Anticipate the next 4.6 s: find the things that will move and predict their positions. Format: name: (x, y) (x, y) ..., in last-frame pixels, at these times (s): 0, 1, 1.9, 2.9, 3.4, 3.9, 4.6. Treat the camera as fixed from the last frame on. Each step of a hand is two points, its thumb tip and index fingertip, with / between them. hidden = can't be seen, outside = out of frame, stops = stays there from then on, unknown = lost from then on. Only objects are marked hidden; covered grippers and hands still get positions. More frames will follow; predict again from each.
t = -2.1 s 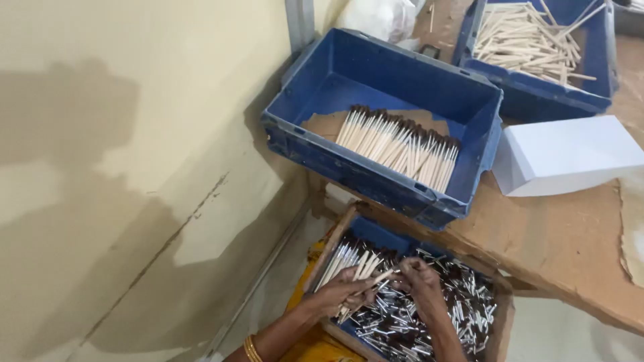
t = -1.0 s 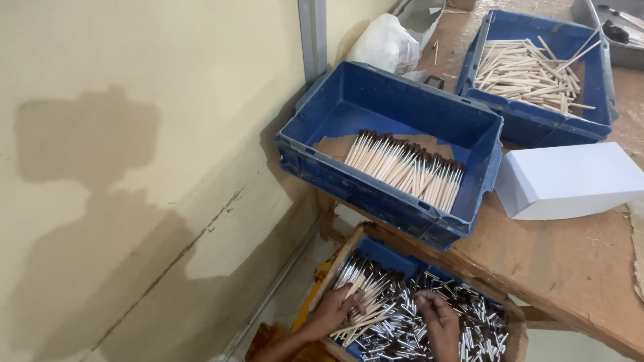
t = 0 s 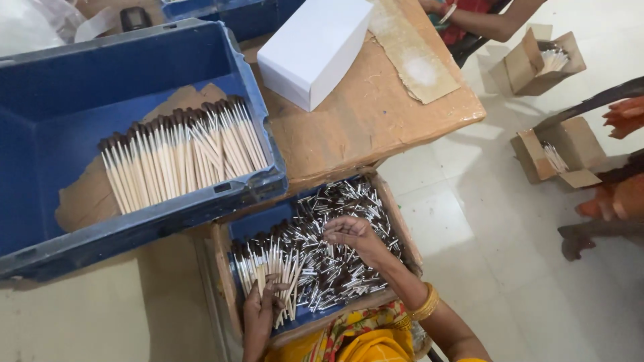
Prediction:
small handful of bare wooden handles: (286, 287) (283, 286) (278, 280) (280, 280) (287, 272) (273, 289) (279, 272)
left hand: (269, 283)/(278, 274) (270, 283)/(278, 278) (282, 282)/(286, 273) (285, 273)/(293, 262) (286, 276)/(288, 268) (270, 284)/(277, 278) (287, 270)/(293, 267)
right hand: (331, 236)/(327, 228) (332, 229)/(331, 233) (322, 215)/(324, 218) (305, 235)/(303, 234) (302, 245)/(304, 249) (289, 213)/(278, 205) (294, 242)/(296, 246)

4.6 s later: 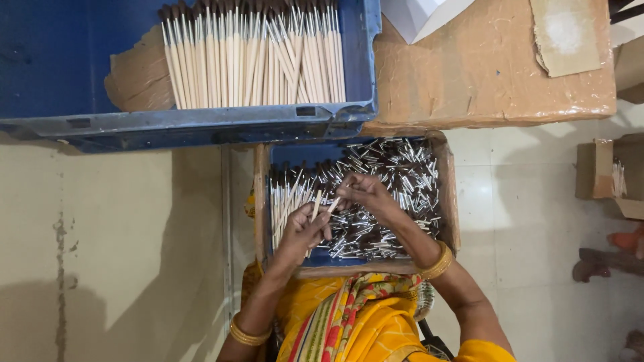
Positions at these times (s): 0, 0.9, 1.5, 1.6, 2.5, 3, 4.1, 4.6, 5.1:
bunch of wooden paintbrushes with dark bristles: (289, 201) (289, 201) (289, 201) (289, 201) (289, 201) (295, 202) (311, 206) (323, 217) (331, 221)
small handful of bare wooden handles: (316, 216) (307, 230) (322, 220) (322, 220) hidden hidden hidden hidden hidden
left hand: (326, 217)/(332, 216) (306, 228)/(305, 213) (320, 216)/(331, 208) (320, 216)/(331, 208) (306, 225)/(308, 210) (303, 232)/(280, 203) (322, 226)/(314, 196) (341, 226)/(330, 201) (344, 238)/(344, 216)
right hand: (341, 191)/(340, 195) (352, 169)/(357, 147) (348, 186)/(340, 186) (345, 188)/(340, 184) (334, 196)/(327, 191) (352, 198)/(349, 188) (355, 182)/(347, 171) (313, 174)/(307, 175) (319, 184)/(310, 186)

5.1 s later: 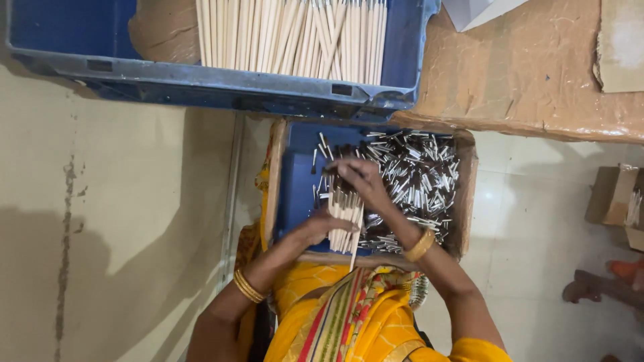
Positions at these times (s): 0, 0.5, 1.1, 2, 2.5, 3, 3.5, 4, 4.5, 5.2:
bunch of wooden paintbrushes with dark bristles: (345, 208) (345, 201) (340, 190) (330, 203) (339, 201) (346, 201) outside (333, 194) (335, 203) (306, 193)
left hand: (354, 227)/(357, 206) (351, 220)/(353, 200) (348, 201)/(340, 181) (331, 209)/(333, 200) (334, 219)/(342, 210) (351, 208)/(346, 190) (426, 43)/outside (341, 194)/(342, 188) (342, 216)/(335, 206) (315, 189)/(319, 185)
right hand: (342, 168)/(331, 169) (358, 208)/(359, 188) (352, 187)/(348, 179) (338, 223)/(344, 209) (346, 219)/(347, 191) (336, 233)/(338, 220) (390, 36)/(397, 20) (335, 213)/(333, 204) (341, 223)/(347, 211) (331, 229)/(327, 200)

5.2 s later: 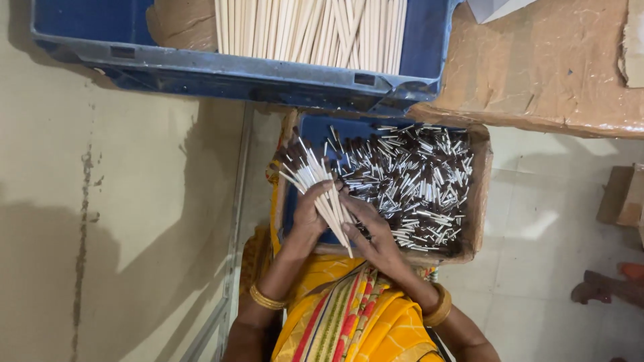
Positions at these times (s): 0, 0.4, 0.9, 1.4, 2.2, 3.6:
bunch of wooden paintbrushes with dark bristles: (320, 189) (341, 191) (335, 192) (332, 188) (365, 179) outside
left hand: (327, 185)/(331, 180) (354, 193)/(356, 177) (346, 194)/(346, 179) (337, 178)/(345, 173) (389, 196)/(386, 182) outside
right hand: (345, 226)/(342, 197) (365, 210)/(362, 200) (351, 201)/(342, 181) (349, 207)/(339, 192) (390, 189)/(374, 173) (393, 182)/(383, 174)

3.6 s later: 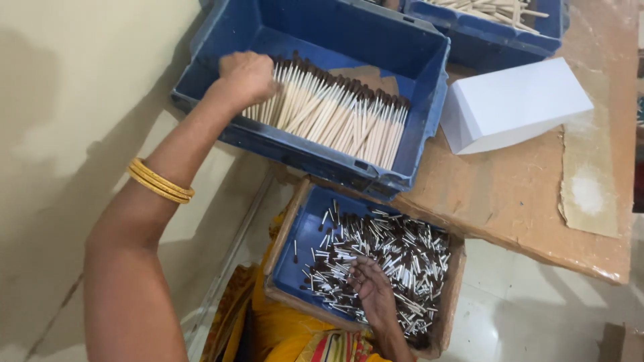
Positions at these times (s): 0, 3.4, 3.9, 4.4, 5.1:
thick bundle of bare wooden handles: hidden outside (569, 6) (571, 46) (526, 137)
left hand: (283, 81)/(261, 73) (311, 226)/(304, 211) (312, 213)/(300, 197) (368, 247)/(378, 233) (495, 190)/(508, 182)
right hand: (366, 267)/(358, 258) outside unknown

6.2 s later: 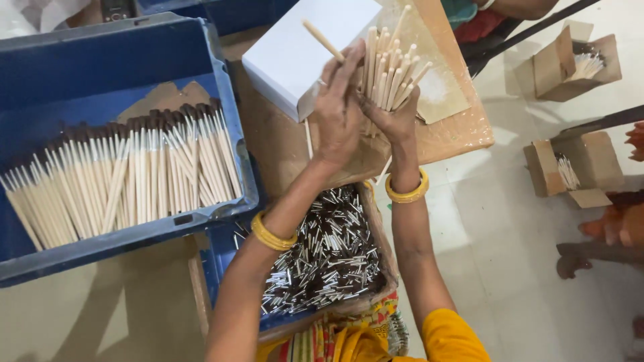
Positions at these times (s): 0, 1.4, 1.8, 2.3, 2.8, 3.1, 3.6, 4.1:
thick bundle of bare wooden handles: (387, 78) (377, 79) (393, 78) (401, 71) (448, 58) (421, 70) (379, 99) (362, 108)
single bare wooden handle: (384, 169) (384, 169) (384, 169) (392, 150) (399, 133) (343, 95) hidden hidden
left hand: (349, 85)/(355, 49) (357, 105)/(347, 65) (361, 140)/(350, 94) (395, 176)/(389, 151) (388, 161)/(390, 147) (346, 122)/(347, 115) (392, 140)/(369, 80) (395, 127)/(356, 78)
right hand: (365, 97)/(371, 73) (358, 106)/(364, 79) (358, 100)/(374, 69) (368, 84)/(376, 71) (420, 64)/(435, 46) (385, 83)/(415, 54) (357, 115)/(404, 78) (343, 122)/(371, 90)

